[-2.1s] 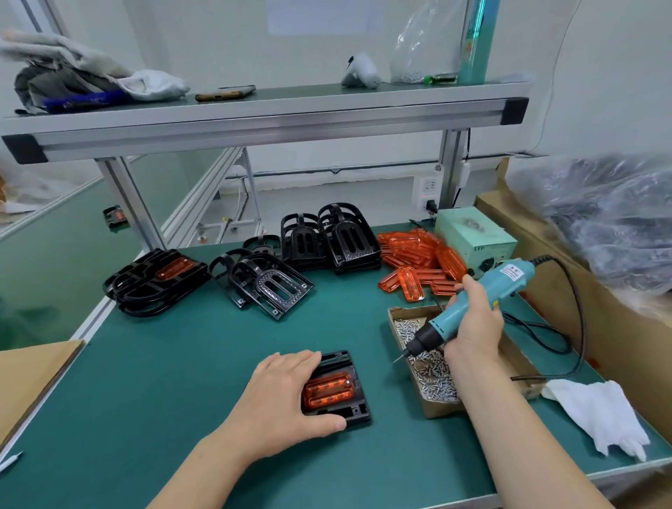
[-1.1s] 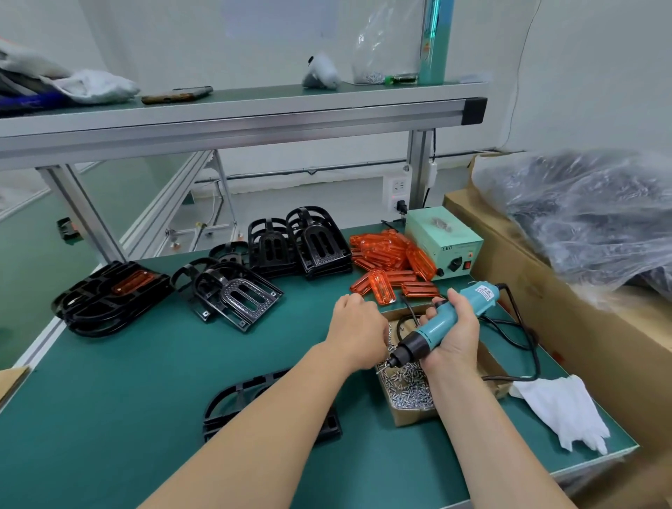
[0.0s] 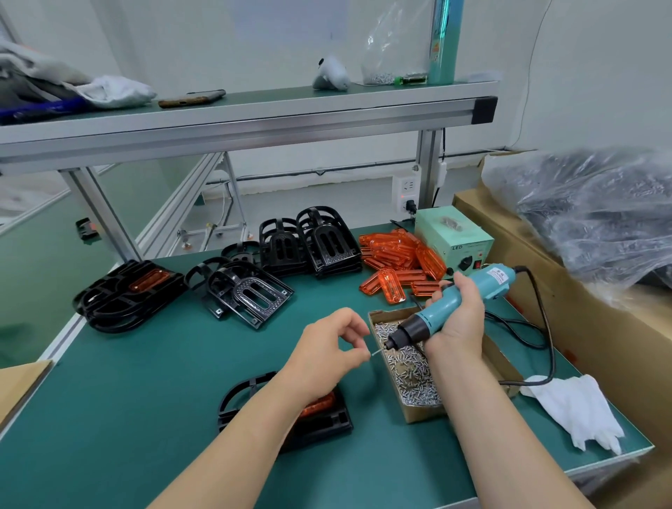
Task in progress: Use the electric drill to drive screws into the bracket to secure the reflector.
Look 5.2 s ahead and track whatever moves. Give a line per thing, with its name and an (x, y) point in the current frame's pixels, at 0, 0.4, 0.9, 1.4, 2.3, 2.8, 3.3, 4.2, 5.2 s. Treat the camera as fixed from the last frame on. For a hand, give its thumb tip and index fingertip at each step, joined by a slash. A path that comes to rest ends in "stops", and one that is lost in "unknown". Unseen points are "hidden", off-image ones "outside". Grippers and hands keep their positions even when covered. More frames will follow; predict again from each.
teal electric screwdriver: (454, 303) (440, 290) (430, 291) (421, 296) (408, 298) (379, 283) (303, 288) (263, 298) (251, 308)
small silver screw: (372, 355) (352, 352) (343, 361) (334, 369) (324, 373) (312, 382) (282, 397) hidden hidden
left hand: (365, 351)/(367, 336) (348, 356)/(351, 340) (341, 361)/(343, 347) (329, 372)/(333, 356) (320, 381)/(319, 347) (293, 447)/(256, 354) (299, 446)/(261, 361) (296, 445)/(264, 362) (298, 443)/(270, 364)
right hand: (448, 271)/(449, 282) (431, 258)/(432, 267) (420, 259)/(422, 267) (410, 265)/(414, 274) (395, 270)/(400, 276) (354, 258)/(362, 264) (273, 278)/(286, 288) (232, 300)/(258, 313) (226, 316)/(252, 328)

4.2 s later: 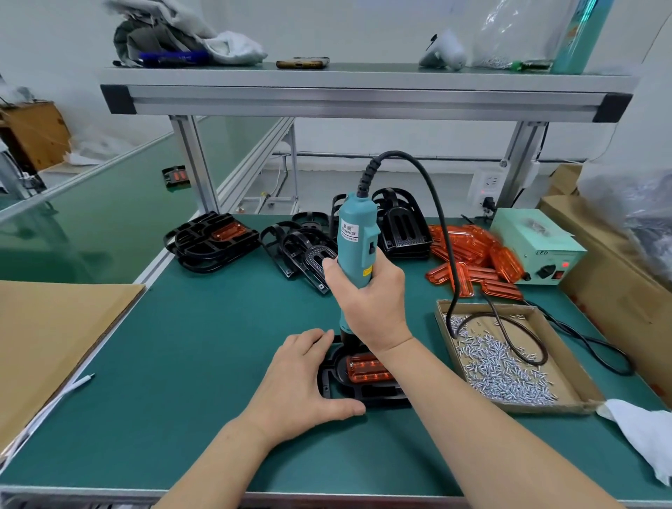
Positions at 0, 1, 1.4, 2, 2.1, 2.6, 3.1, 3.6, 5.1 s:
teal electric screwdriver: (357, 262) (344, 270) (355, 268) (403, 246) (434, 250) (497, 313) (495, 321) stops
right hand: (330, 259)/(349, 276) (320, 272)/(342, 288) (325, 270)/(339, 282) (368, 234)/(377, 244) (402, 230)/(413, 236) (499, 273)/(493, 293) (490, 286)/(508, 318) (511, 307)/(548, 307) unknown

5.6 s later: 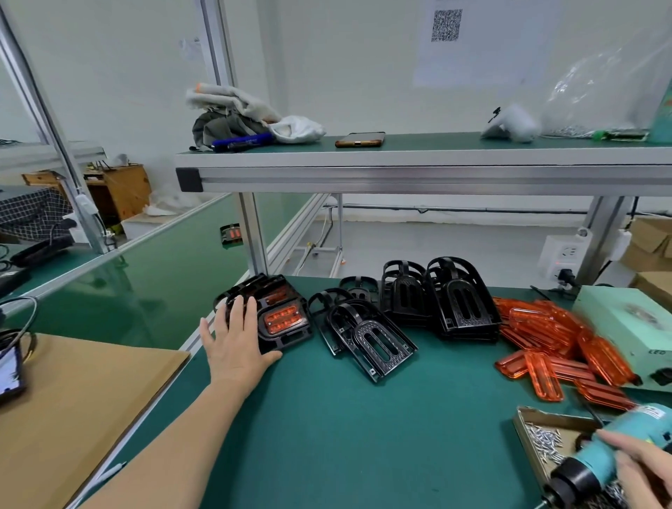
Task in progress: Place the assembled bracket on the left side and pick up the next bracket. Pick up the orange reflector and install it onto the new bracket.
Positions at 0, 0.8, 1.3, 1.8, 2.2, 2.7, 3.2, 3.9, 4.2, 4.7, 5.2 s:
black plastic bracket: (370, 338) (370, 338) (372, 337) (378, 336) (396, 419) (401, 484) (399, 495) (418, 499) (416, 496) (411, 495) (410, 497)
orange reflector: (543, 375) (543, 375) (543, 375) (543, 375) (543, 375) (543, 375) (543, 375) (543, 375) (542, 376) (532, 356) (502, 403)

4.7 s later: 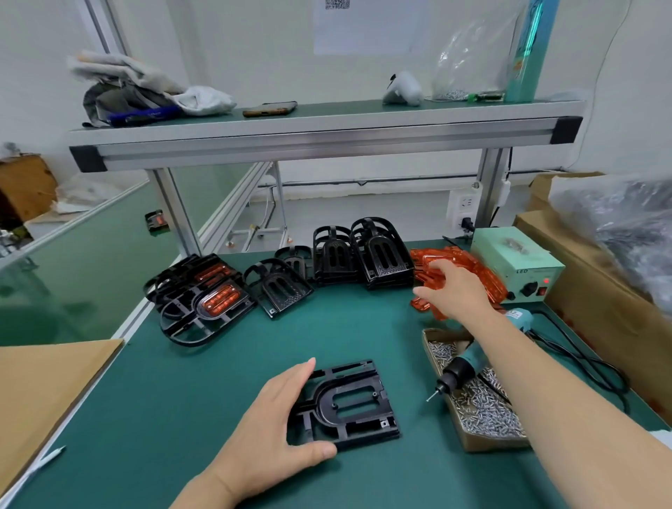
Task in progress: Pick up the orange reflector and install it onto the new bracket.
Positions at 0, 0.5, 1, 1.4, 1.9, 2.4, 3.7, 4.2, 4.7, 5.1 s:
orange reflector: (435, 289) (403, 324) (390, 341) (377, 358) (371, 362) (363, 369) (357, 403) stops
left hand: (333, 450)/(314, 358) (328, 434)/(317, 365) (353, 393)/(332, 336) (379, 378)/(364, 344) (366, 377)/(357, 342) (357, 383)/(349, 350) (347, 450)/(321, 362) (347, 451)/(321, 359) (374, 442)/(368, 397) (378, 447)/(368, 405)
right hand: (414, 286)/(430, 263) (399, 293)/(420, 317) (399, 309)/(415, 342) (387, 321)/(407, 359) (391, 328)/(400, 366) (360, 382)/(353, 349) (354, 412)/(353, 387) (355, 401)/(348, 387) (374, 370)/(362, 373) (489, 332)/(514, 339)

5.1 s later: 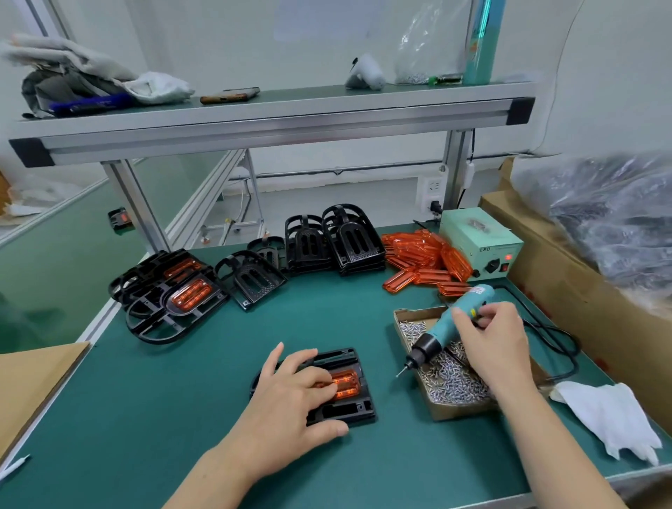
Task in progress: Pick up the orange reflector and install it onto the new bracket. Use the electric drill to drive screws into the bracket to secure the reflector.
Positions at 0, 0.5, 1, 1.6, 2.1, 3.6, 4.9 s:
teal electric screwdriver: (452, 324) (452, 323) (480, 321) (473, 323) (483, 315) (457, 281) (428, 276)
small silver screw: hidden hidden hidden hidden (425, 341) (363, 346) (355, 365)
left hand: (351, 422)/(343, 385) (370, 382)/(354, 377) (439, 353)/(437, 350) (436, 361)/(440, 361) (419, 336)/(431, 343) (365, 357)/(359, 347) (357, 423)/(327, 339)
right hand: (455, 308)/(479, 312) (443, 304)/(451, 322) (475, 295)/(468, 303) (468, 293)/(462, 302) (479, 282)/(466, 290) (434, 255)/(446, 262) (396, 265)/(410, 267)

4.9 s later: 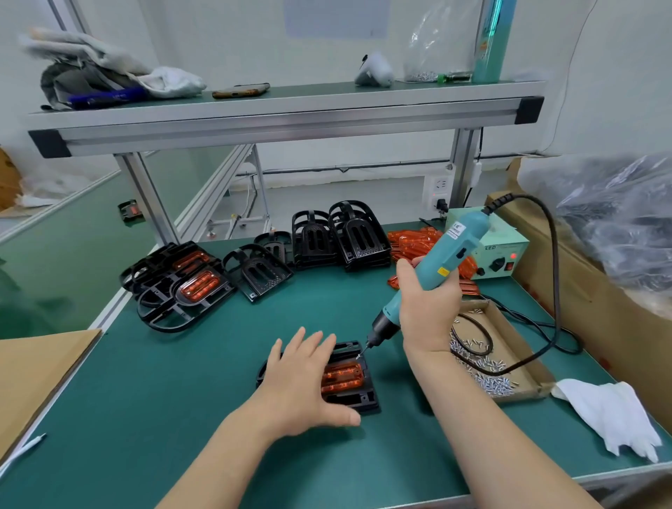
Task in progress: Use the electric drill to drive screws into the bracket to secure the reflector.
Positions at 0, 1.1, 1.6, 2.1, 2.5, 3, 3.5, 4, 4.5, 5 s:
teal electric screwdriver: (433, 272) (366, 278) (360, 277) (372, 267) (460, 281) (471, 312) (473, 316) stops
orange reflector: (339, 377) (338, 376) (337, 377) (339, 376) (341, 375) (353, 367) (353, 367) (353, 367) (353, 367) hidden
left hand: (360, 413)/(332, 332) (364, 417)/(337, 337) (362, 415)/(339, 339) (361, 417)/(334, 336) (362, 415)/(333, 336) (386, 381)/(354, 329) (425, 337)/(427, 343) (433, 342)/(430, 348) (438, 348)/(437, 350) (424, 340)/(428, 335)
right hand: (402, 260)/(415, 263) (337, 286)/(355, 284) (332, 292)/(349, 287) (342, 277)/(355, 268) (451, 252)/(451, 262) (479, 279)/(467, 295) (480, 281)/(470, 297) (479, 282)/(472, 296) (480, 282)/(472, 295) (480, 272)/(470, 290)

